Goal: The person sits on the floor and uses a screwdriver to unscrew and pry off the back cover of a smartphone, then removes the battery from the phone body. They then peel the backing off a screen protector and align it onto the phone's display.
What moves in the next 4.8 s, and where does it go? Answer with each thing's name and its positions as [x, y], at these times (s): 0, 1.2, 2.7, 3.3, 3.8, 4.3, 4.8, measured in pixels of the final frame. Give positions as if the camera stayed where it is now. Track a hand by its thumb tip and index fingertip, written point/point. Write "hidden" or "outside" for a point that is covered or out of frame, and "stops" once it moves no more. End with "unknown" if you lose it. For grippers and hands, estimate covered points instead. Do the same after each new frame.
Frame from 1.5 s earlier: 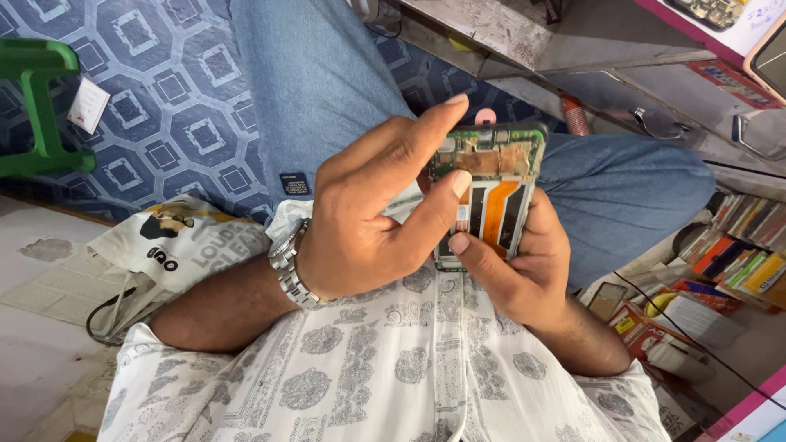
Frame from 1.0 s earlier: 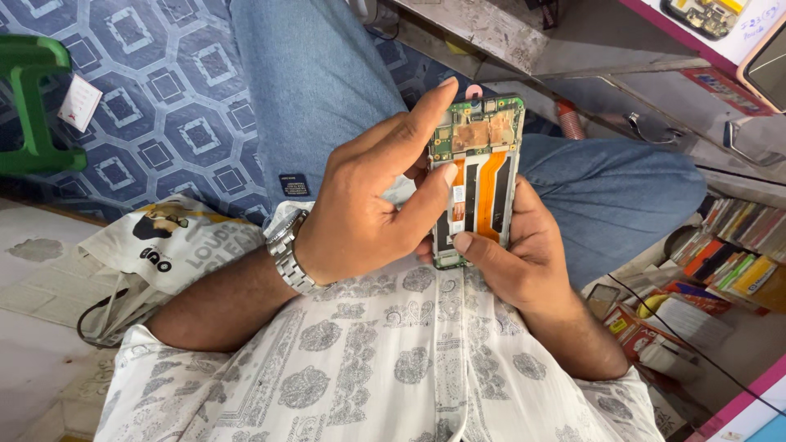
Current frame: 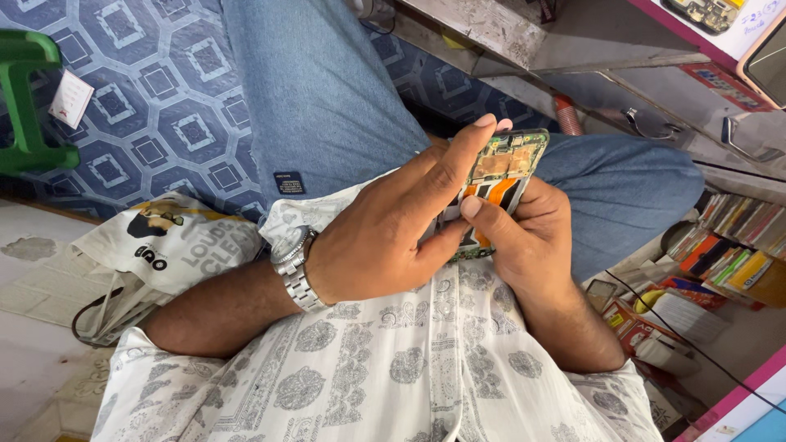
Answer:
smartphone with exposed circuit board: [494, 193] [478, 188] [484, 196] [463, 200] [473, 217] [467, 218] [421, 198]
left hand: [465, 227]/[481, 122] [458, 198]/[465, 96] [458, 207]/[438, 83] [456, 211]/[471, 159] [464, 228]/[490, 164] [457, 223]/[479, 169] [414, 186]/[425, 151]
right hand: [475, 204]/[470, 187] [477, 208]/[476, 163] [462, 226]/[470, 180] [452, 232]/[454, 189] [464, 262]/[462, 204] [469, 249]/[463, 212] outside

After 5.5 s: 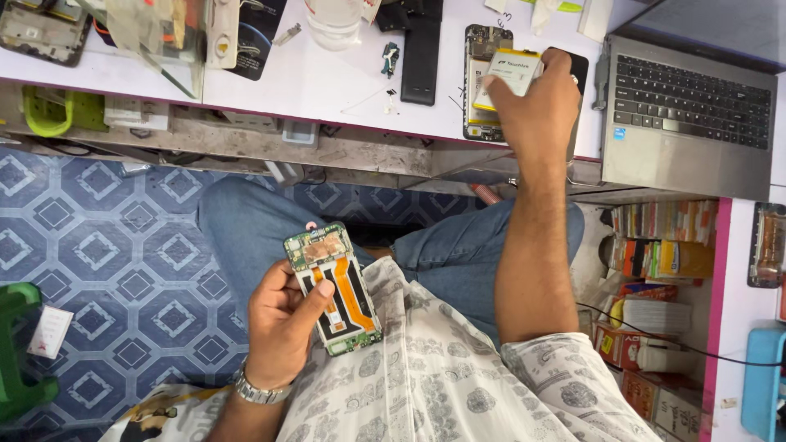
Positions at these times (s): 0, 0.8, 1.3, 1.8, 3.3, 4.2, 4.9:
smartphone with exposed circuit board: [334, 289] [369, 256] [377, 268] [392, 284] [399, 292] [368, 252] [397, 329]
white and yellow phone battery: [508, 81] [399, 278] [384, 283] [394, 301] [398, 312] [376, 265] [412, 315]
left hand: [325, 284]/[322, 258] [355, 267]/[365, 248] [361, 275]/[371, 255] [380, 299]/[380, 270] [392, 315]/[383, 278] [364, 282]/[357, 241] [384, 328]/[371, 290]
right hand: [488, 78]/[539, 57] [416, 282]/[408, 266] [401, 280]/[405, 256] [419, 291]/[415, 275] [416, 285]/[415, 250] [375, 316]/[382, 250] [395, 346]/[405, 306]

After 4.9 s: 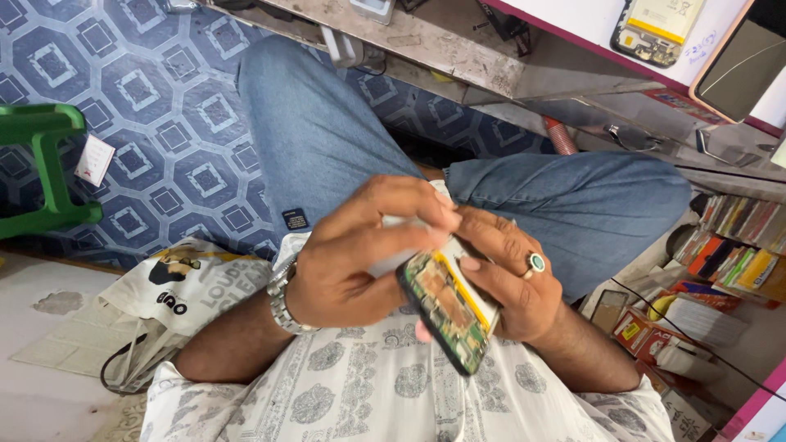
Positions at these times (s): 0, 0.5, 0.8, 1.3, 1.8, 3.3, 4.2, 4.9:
smartphone with exposed circuit board: [451, 289] [458, 360] [457, 367] [453, 380] [449, 381] [452, 385] [449, 380] [448, 379]
white and yellow phone battery: [473, 276] [480, 346] [479, 347] [476, 364] [473, 367] [478, 372] [475, 366] [474, 366]
left hand: [440, 287]/[439, 239] [435, 352]/[442, 342] [414, 370]/[420, 347] [404, 380]/[410, 352] [403, 373]/[410, 358] [406, 397]/[412, 365] [411, 385]/[416, 360] [421, 404]/[416, 352]
right hand: [435, 298]/[466, 261] [450, 336]/[448, 309] [460, 345]/[460, 316] [488, 382]/[463, 328] [489, 401]/[463, 333] [486, 393]/[464, 336] [485, 384]/[466, 334] [474, 371]/[458, 326]

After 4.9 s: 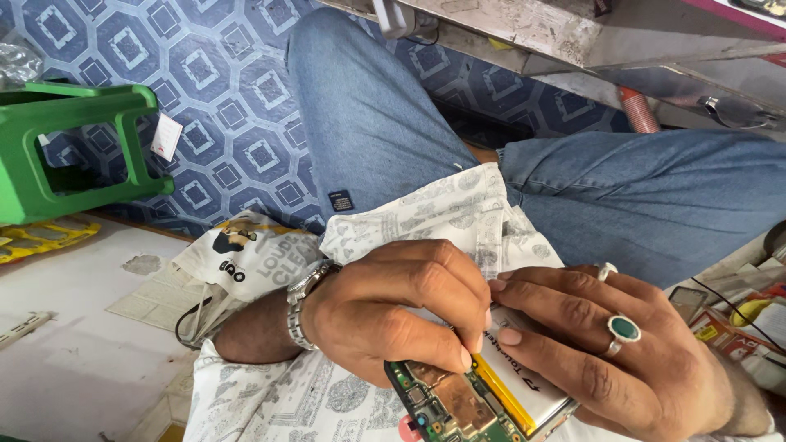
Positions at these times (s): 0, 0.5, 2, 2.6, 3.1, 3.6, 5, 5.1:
smartphone with exposed circuit board: [497, 383] [480, 373] [456, 292] [452, 298] [452, 301] stops
white and yellow phone battery: [528, 372] [511, 366] hidden hidden hidden hidden hidden hidden
left hand: [466, 409]/[462, 354] [458, 413]/[463, 373] [461, 311]/[446, 288] [453, 327]/[444, 295] [452, 332]/[444, 298] [454, 336]/[447, 301] [456, 343]/[448, 309] [456, 344]/[451, 307]
right hand: [526, 373]/[510, 324] [536, 356]/[506, 316] [520, 314]/[502, 312] [510, 328]/[495, 317] [510, 333]/[493, 319] [511, 336]/[495, 319] [518, 347]/[498, 330] [516, 348]/[496, 332]

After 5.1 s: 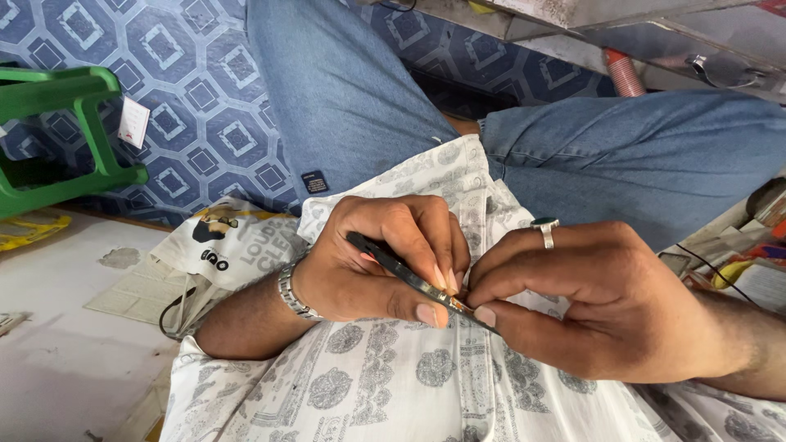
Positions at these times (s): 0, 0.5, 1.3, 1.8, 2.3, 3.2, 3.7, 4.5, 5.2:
smartphone with exposed circuit board: [427, 285] [424, 287] [424, 291] [417, 305] [416, 303] [415, 297] [417, 294] [419, 289] [423, 286]
left hand: [431, 324]/[424, 285] [428, 325]/[422, 287] [430, 328]/[424, 293] [424, 343]/[422, 302] [425, 342]/[423, 302] [426, 336]/[418, 300] [426, 329]/[419, 297] [426, 322]/[417, 292] [430, 320]/[419, 289]
right hand: [494, 326]/[474, 309] [493, 325]/[475, 310] [493, 333]/[474, 317] [491, 343]/[470, 323] [492, 342]/[472, 323] [485, 338]/[463, 316] [481, 334]/[462, 315] [486, 329]/[462, 308] [489, 324]/[466, 305]

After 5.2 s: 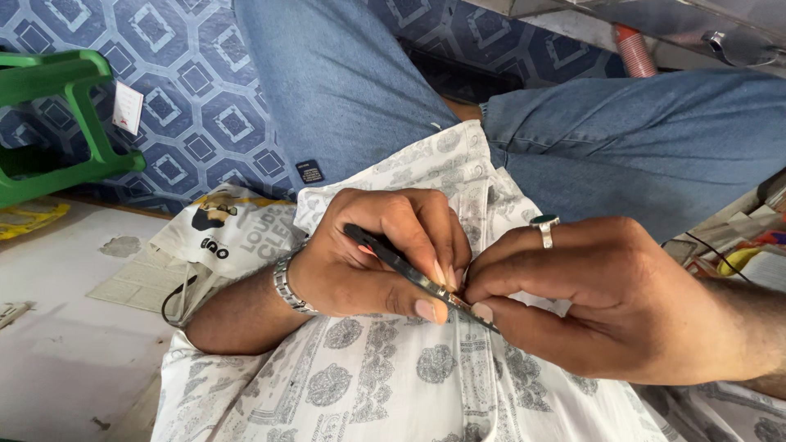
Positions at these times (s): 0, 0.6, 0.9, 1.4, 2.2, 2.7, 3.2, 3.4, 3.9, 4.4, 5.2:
smartphone with exposed circuit board: [424, 280] [426, 282] [425, 282] [430, 268] [397, 267] [383, 271] stops
left hand: [432, 317]/[419, 284] [433, 320]/[427, 281] [432, 318]/[426, 280] [439, 301]/[423, 272] [399, 270]/[391, 257] [364, 274]/[377, 243] stops
right hand: [496, 321]/[470, 301] [498, 326]/[470, 303] [495, 326]/[471, 304] [497, 313]/[476, 293] [474, 285]/[454, 278] [462, 277]/[451, 270] [470, 279]/[461, 272] stops

